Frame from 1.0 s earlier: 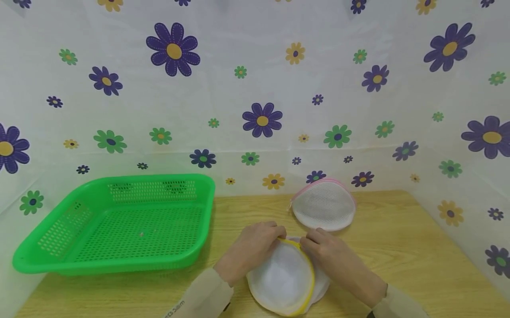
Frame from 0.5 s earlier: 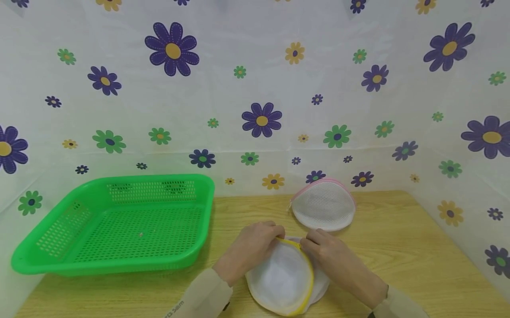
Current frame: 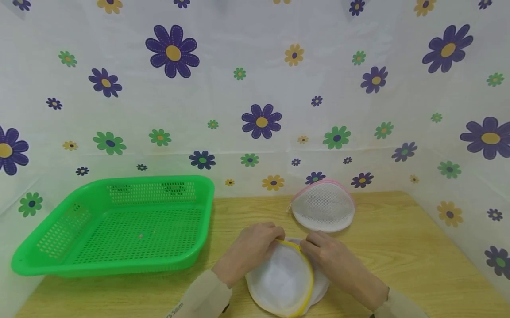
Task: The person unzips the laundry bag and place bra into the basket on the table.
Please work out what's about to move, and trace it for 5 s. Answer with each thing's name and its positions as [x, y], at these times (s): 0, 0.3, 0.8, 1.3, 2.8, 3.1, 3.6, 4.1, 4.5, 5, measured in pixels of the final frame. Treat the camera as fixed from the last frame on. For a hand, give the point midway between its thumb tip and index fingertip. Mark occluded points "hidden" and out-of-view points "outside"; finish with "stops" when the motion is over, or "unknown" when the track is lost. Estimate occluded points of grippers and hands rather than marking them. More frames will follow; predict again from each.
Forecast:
right hand: [294, 244] [295, 245] [295, 247] [296, 248] [290, 236] [286, 235] [287, 237] stops

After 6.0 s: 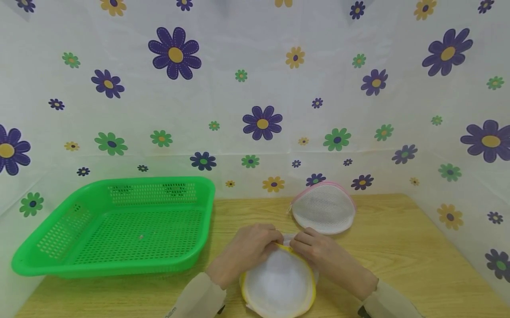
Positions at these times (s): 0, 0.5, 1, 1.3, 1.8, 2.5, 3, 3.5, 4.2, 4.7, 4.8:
white mesh laundry bag with yellow trim: [279, 278] [279, 273] [278, 269] [278, 269] [278, 269] [278, 269] [279, 269] [278, 268] [273, 264] stops
left hand: [270, 239] [272, 250] [275, 261] [274, 261] [274, 261] [274, 261] [274, 261] [275, 259] [268, 265] stops
right hand: [284, 244] [285, 243] [289, 242] [290, 244] [293, 246] [294, 250] [293, 252] [291, 249] [279, 236] stops

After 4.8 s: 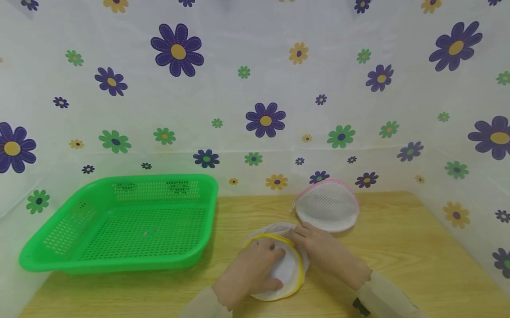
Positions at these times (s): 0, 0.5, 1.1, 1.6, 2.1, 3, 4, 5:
right hand: [284, 234] [287, 237] [288, 241] [287, 242] [290, 243] [297, 247] [299, 250] [300, 256]

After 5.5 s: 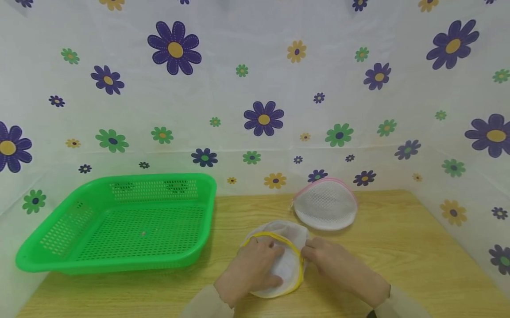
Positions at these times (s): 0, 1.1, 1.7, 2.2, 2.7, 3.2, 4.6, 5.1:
left hand: [272, 260] [260, 259] stops
right hand: [299, 255] [292, 247] [296, 251] [297, 252] [298, 255] [298, 256] [300, 260] [300, 264]

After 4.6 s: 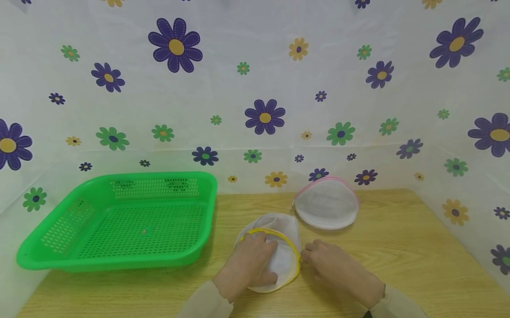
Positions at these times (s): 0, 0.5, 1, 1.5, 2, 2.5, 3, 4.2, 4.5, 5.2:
white mesh laundry bag with yellow trim: [269, 254] [270, 254] [271, 249] [272, 242] stops
left hand: [264, 255] [264, 256] [265, 264] [267, 258] [269, 248] stops
right hand: [301, 259] [301, 263] [303, 249] [302, 243] [304, 244] [302, 244] [305, 247] [303, 251] stops

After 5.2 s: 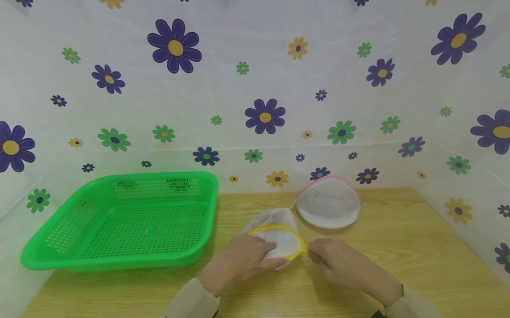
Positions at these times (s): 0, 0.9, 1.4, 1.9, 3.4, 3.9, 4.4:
right hand: [304, 254] [301, 257] [303, 249] [305, 241] [305, 248] stops

